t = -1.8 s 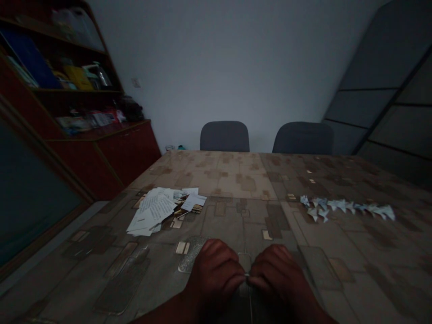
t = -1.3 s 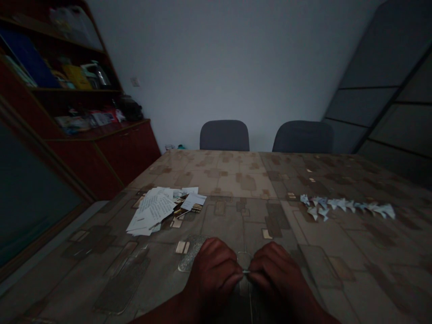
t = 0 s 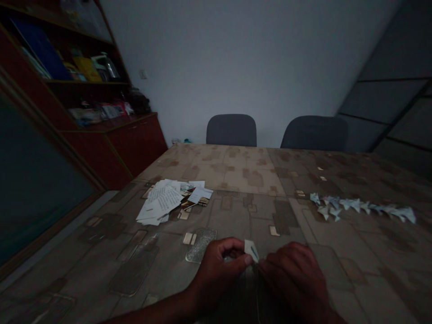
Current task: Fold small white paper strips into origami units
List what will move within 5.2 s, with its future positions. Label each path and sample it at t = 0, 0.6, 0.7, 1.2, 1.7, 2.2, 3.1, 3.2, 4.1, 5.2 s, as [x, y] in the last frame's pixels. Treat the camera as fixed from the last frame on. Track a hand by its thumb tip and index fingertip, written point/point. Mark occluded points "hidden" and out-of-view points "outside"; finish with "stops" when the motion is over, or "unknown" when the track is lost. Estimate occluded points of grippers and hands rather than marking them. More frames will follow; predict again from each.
small folded white paper: [252, 251] [255, 258] [255, 260] [253, 264] [255, 261] [261, 270] [257, 271] [256, 271] [253, 269] [251, 266]
left hand: [251, 258]/[253, 258] [250, 266]/[249, 268] [251, 264]/[249, 270] [246, 271]/[247, 276] [247, 259]/[249, 254] [265, 295]/[254, 275] [253, 267]/[247, 276] [252, 270]/[244, 280] [253, 268]/[242, 279] [247, 266]/[245, 274]
right hand: [268, 269]/[261, 270] [262, 260]/[263, 274] [261, 261]/[262, 276] [261, 266]/[260, 272] [266, 258]/[261, 262] [269, 269]/[261, 269] [263, 273]/[267, 281] [262, 273]/[267, 281] [261, 275]/[262, 279] [257, 267]/[261, 279]

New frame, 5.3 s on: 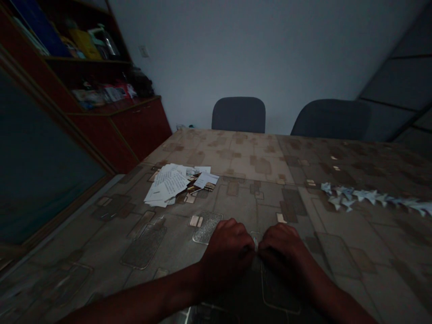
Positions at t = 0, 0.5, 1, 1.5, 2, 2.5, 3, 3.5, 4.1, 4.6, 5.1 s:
small folded white paper: [257, 248] [256, 245] [257, 248] [257, 245] [257, 247] [257, 239] [258, 243] [257, 246] [255, 247] [257, 248] [255, 239]
left hand: [251, 248]/[251, 254] [248, 247]/[250, 252] [251, 250]/[251, 249] [257, 250]/[253, 253] [255, 244]/[251, 249] [257, 241]/[255, 243] [255, 242]/[256, 245] [254, 243]/[256, 246] [252, 242]/[251, 247] [255, 242]/[253, 248] [257, 244]/[256, 244]
right hand: [263, 249]/[265, 260] [266, 245]/[265, 255] [266, 247]/[265, 250] [262, 245]/[262, 248] [258, 248]/[258, 248] [258, 238]/[260, 246] [259, 242]/[263, 251] [261, 241]/[264, 250] [259, 242]/[261, 250] [260, 239]/[264, 249] [262, 238]/[264, 246]

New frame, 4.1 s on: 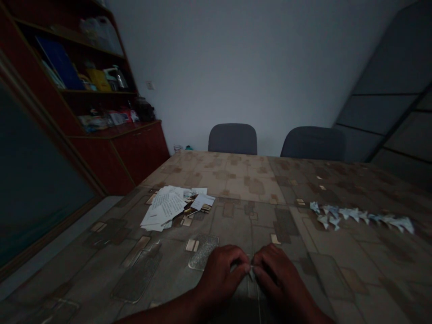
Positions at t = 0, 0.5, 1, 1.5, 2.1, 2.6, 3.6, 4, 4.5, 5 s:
small folded white paper: [252, 272] [254, 273] [252, 263] [254, 262] [253, 264] [259, 262] [254, 257] [254, 263] [254, 256] [256, 261]
left hand: [248, 266]/[248, 272] [250, 265]/[249, 272] [253, 269]/[252, 269] [252, 272]/[252, 274] [249, 271]/[248, 278] [250, 270]/[252, 278] [246, 261]/[247, 268] [247, 268]/[248, 273] [245, 261]/[246, 264] [248, 269]/[250, 268]
right hand: [255, 266]/[257, 275] [256, 262]/[260, 273] [257, 260]/[260, 270] [258, 259]/[261, 270] [257, 263]/[257, 271] [262, 253]/[265, 268] [261, 257]/[256, 253] [258, 264]/[256, 268] [260, 258]/[257, 249] [257, 268]/[254, 257]

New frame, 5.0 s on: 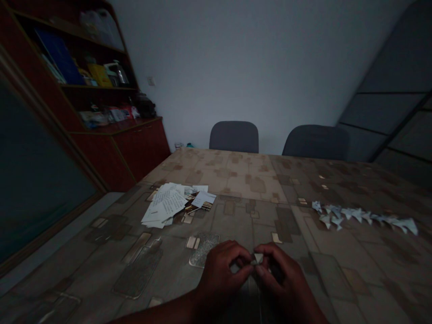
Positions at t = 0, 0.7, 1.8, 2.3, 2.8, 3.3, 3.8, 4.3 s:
left hand: [249, 267]/[251, 266] [251, 260]/[251, 260] [252, 264]/[253, 255] [247, 267]/[255, 257] [244, 265]/[254, 247] [250, 264]/[251, 252] stops
right hand: [258, 267]/[255, 256] [261, 260]/[252, 243] [257, 259]/[255, 262] [259, 257]/[257, 266] [260, 256]/[256, 261] [263, 255]/[261, 257] [261, 258]/[259, 251] [262, 259]/[260, 254]

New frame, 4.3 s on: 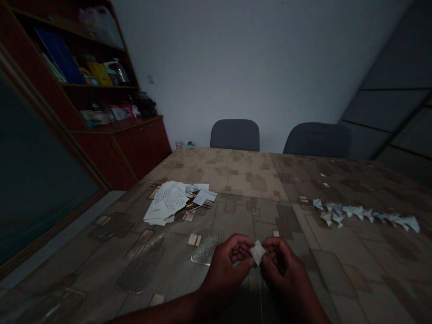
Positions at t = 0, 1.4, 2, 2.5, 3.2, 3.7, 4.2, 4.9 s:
small folded white paper: [257, 253] [254, 254] [253, 254] [254, 254] [255, 261] [256, 259] [257, 262] [258, 265]
left hand: [258, 260]/[254, 249] [250, 260]/[252, 250] [246, 261]/[252, 252] [246, 262]/[251, 254] [247, 271]/[253, 249] [251, 273]/[258, 255] [257, 276]/[262, 260] [261, 273]/[259, 261]
right hand: [263, 256]/[260, 251] [264, 263]/[259, 258] [264, 260]/[259, 262] [265, 264]/[258, 261] [267, 260]/[257, 260] [267, 263]/[259, 264] [265, 260]/[258, 264] [270, 264]/[260, 264]

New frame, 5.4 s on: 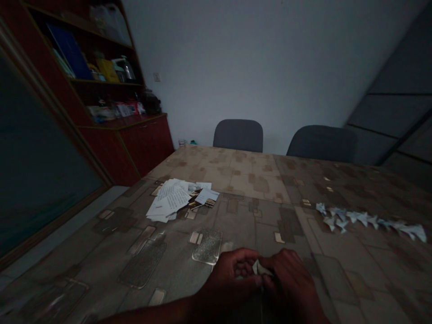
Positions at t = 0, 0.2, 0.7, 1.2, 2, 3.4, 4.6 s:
left hand: [264, 283]/[264, 263] [263, 282]/[265, 262] [258, 279]/[259, 249] [254, 276]/[258, 254] [260, 275]/[259, 259] [254, 271]/[258, 256] [254, 269]/[256, 259]
right hand: [268, 268]/[261, 269] [266, 268]/[262, 270] [263, 268]/[260, 270] [267, 269]/[261, 268] [270, 269]/[263, 269] [259, 269]/[257, 262] [259, 269]/[258, 265]

